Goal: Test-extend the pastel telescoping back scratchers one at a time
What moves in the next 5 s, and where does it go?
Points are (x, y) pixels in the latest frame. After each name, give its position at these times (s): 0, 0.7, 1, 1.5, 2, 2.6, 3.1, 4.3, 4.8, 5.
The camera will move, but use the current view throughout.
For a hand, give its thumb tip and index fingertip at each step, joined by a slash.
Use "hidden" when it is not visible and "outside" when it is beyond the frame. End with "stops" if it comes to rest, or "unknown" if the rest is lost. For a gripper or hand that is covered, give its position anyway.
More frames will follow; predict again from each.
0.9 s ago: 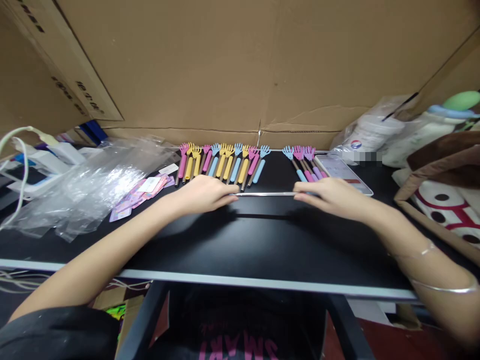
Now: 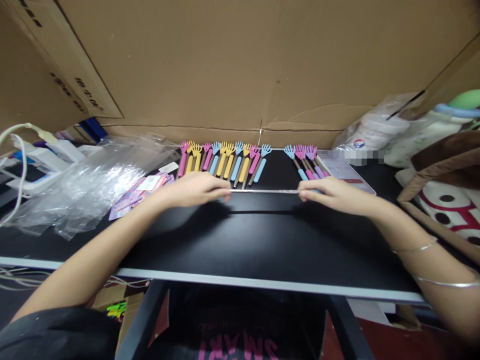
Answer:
blue telescoping back scratcher: (265, 191) (272, 184) (266, 183) (268, 199) (271, 186) (270, 190) (267, 191) (268, 203) (274, 183) (275, 183)
left hand: (228, 191)/(221, 200) (216, 184)/(208, 193) (223, 183)/(217, 188) (241, 200)/(233, 202) (209, 188)/(197, 196) (227, 193)/(223, 199) (232, 192)/(224, 195) (247, 202)/(243, 200) (218, 184)/(216, 183) (216, 183)/(215, 181)
right hand: (298, 196)/(306, 204) (322, 189)/(329, 203) (304, 189)/(310, 197) (290, 201)/(298, 207) (336, 192)/(340, 197) (309, 194)/(314, 202) (300, 194)/(305, 199) (284, 205)/(282, 205) (323, 191)/(325, 201) (333, 192)/(330, 197)

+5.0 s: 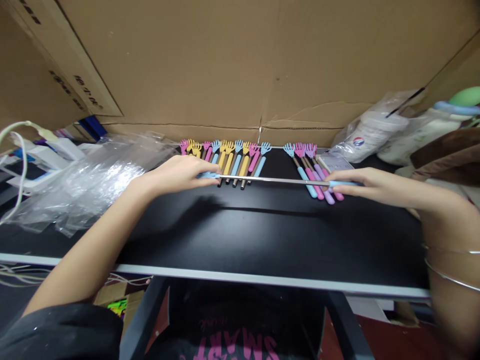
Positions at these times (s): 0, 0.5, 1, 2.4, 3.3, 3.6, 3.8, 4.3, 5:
blue telescoping back scratcher: (275, 180) (273, 175) (270, 198) (270, 186) (269, 197) (269, 190) (273, 177) stops
left hand: (216, 181)/(214, 178) (213, 172)/(206, 172) (249, 200)/(241, 198) (227, 189)/(224, 189) (247, 195)/(239, 195) (240, 189)/(235, 187) (223, 176)/(216, 174) (222, 175)/(215, 174) (217, 178)/(210, 177)
right hand: (333, 189)/(330, 194) (335, 188)/(329, 193) (291, 205)/(287, 204) (315, 192)/(309, 195) (293, 200)/(290, 198) (299, 194)/(298, 194) (330, 185)/(329, 193) (322, 184)/(317, 186) (328, 183)/(323, 186)

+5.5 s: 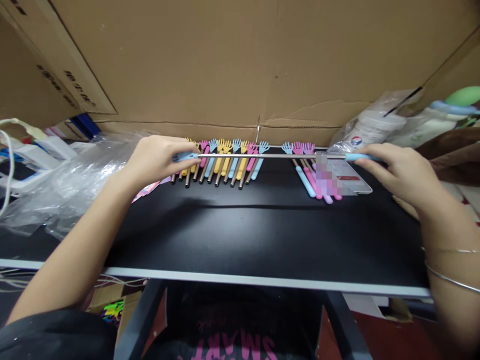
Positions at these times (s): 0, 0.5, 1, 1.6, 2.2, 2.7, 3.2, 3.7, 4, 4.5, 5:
blue telescoping back scratcher: (276, 156) (273, 156) (267, 195) (269, 175) (267, 197) (268, 190) (268, 184) (268, 197) stops
left hand: (199, 159)/(196, 157) (204, 159)/(199, 158) (246, 197)/(242, 193) (212, 175)/(210, 172) (244, 198)/(242, 195) (236, 193)/(237, 186) (222, 185)/(223, 177) (238, 198)/(240, 192) stops
right hand: (357, 159)/(350, 156) (347, 160)/(342, 155) (289, 198)/(287, 193) (327, 183)/(321, 184) (289, 201)/(285, 199) (296, 196)/(290, 192) (313, 192)/(305, 187) (294, 202)/(288, 198) (294, 201)/(288, 196) (293, 200)/(286, 195) (292, 199)/(286, 193)

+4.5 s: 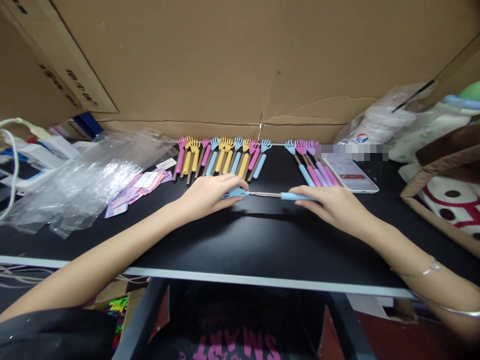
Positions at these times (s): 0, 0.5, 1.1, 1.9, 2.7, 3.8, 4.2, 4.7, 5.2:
blue telescoping back scratcher: (271, 195) (270, 193) (269, 181) (267, 190) (269, 191) (270, 188) (271, 195) (271, 180) (269, 185)
left hand: (242, 197)/(243, 191) (242, 195)/(242, 189) (194, 182)/(195, 180) (226, 191)/(226, 189) (230, 195)/(231, 191) (237, 192)/(233, 191) (243, 197)/(241, 192) (199, 182)/(195, 184) unknown
right hand: (297, 200)/(289, 194) (296, 198)/(289, 192) (336, 186)/(328, 186) (306, 197)/(301, 198) (308, 195)/(302, 192) (301, 194)/(298, 193) (294, 199)/(292, 197) (339, 190)/(335, 197) (338, 195)/(337, 202)

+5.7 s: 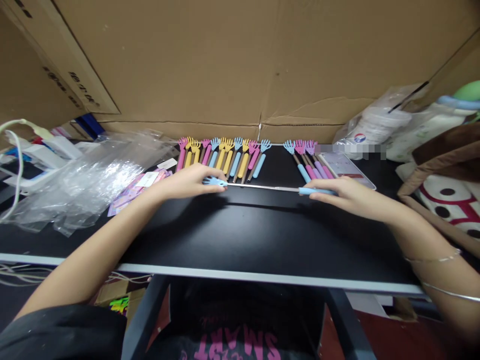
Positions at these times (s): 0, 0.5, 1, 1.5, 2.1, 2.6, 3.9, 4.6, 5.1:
blue telescoping back scratcher: (269, 188) (269, 196) (271, 188) (279, 186) (309, 149) (299, 171) (284, 164) stops
blue telescoping back scratcher: (258, 158) (258, 158) (258, 158) (258, 158) (258, 158) (258, 158) (266, 166) (271, 161) (262, 153)
blue handle grip: (259, 165) (259, 165) (259, 165) (259, 165) (259, 165) (259, 165) (268, 174) (280, 176) (290, 159)
left hand: (224, 188)/(221, 187) (247, 200)/(249, 195) (243, 190)/(242, 183) (236, 189)/(240, 176) (225, 178)/(227, 172) (225, 183)/(227, 180) (224, 183)/(227, 182) (221, 181)/(228, 181) (223, 173)/(232, 175)
right hand: (312, 196)/(307, 197) (288, 201)/(283, 195) (297, 196)/(293, 189) (306, 192)/(301, 187) (335, 170)/(320, 168) (310, 187)/(300, 179) (261, 164)/(266, 165) (273, 170)/(271, 160) (286, 164)/(280, 152)

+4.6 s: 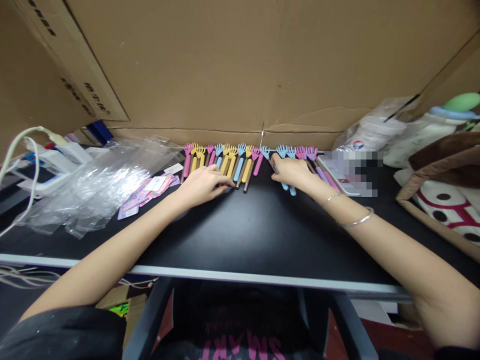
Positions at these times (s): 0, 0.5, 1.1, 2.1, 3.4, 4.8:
blue telescoping back scratcher: (275, 167) (266, 160) (258, 200) (256, 190) (257, 186) (258, 193)
blue handle grip: (283, 181) (293, 166) (288, 184) (301, 193) (300, 187) (299, 192)
left hand: (227, 185)/(232, 185) (229, 178)/(236, 179) (241, 202)/(245, 197) (231, 192)/(232, 187) (231, 188)/(234, 186) (237, 194)/(236, 199)
right hand: (275, 175)/(274, 165) (289, 169)/(283, 158) (285, 189)/(277, 180) (291, 198)/(286, 195) (293, 188)/(285, 183) (291, 193)/(289, 190)

